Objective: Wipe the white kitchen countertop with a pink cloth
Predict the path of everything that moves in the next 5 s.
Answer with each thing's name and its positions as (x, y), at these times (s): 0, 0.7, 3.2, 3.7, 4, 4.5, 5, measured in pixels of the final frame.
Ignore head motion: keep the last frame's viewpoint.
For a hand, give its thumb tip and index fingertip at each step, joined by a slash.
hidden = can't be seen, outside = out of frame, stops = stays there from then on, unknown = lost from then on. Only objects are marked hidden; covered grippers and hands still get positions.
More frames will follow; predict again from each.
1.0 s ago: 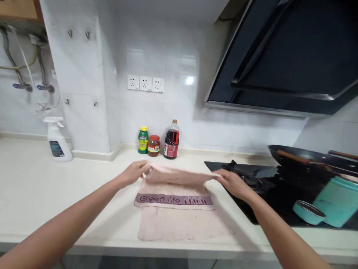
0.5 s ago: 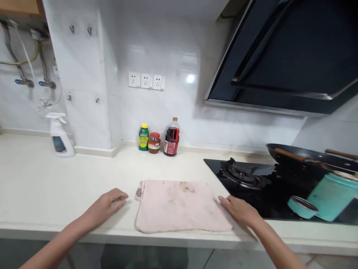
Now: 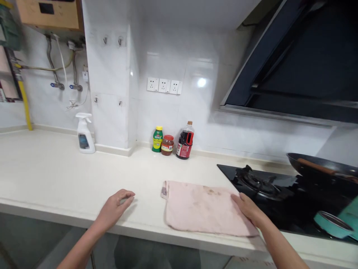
pink cloth: (207, 209) (190, 207) (148, 164) (139, 180) (191, 178) (190, 183) (155, 203)
right hand: (234, 195)/(234, 199) (191, 185)/(189, 184) (139, 162)/(142, 157) (132, 182)/(131, 174) (186, 177)/(186, 172) (180, 181)/(183, 175) (150, 206)/(147, 192)

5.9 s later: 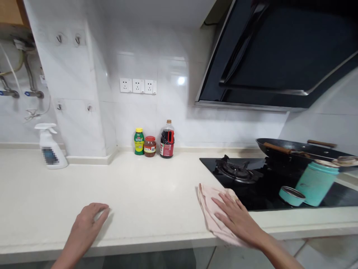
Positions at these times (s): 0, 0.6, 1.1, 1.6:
pink cloth: (220, 214) (185, 207) (138, 234) (239, 225)
right hand: (215, 214)/(212, 199) (175, 211)/(176, 197) (133, 263)/(124, 230) (232, 230)/(231, 214)

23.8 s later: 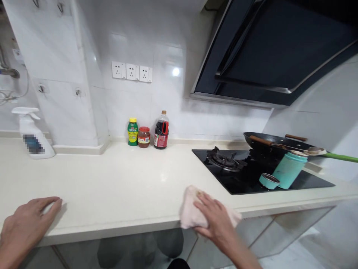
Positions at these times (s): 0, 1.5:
pink cloth: (204, 211) (153, 162)
right hand: (196, 230)/(193, 205) (140, 158)/(144, 153)

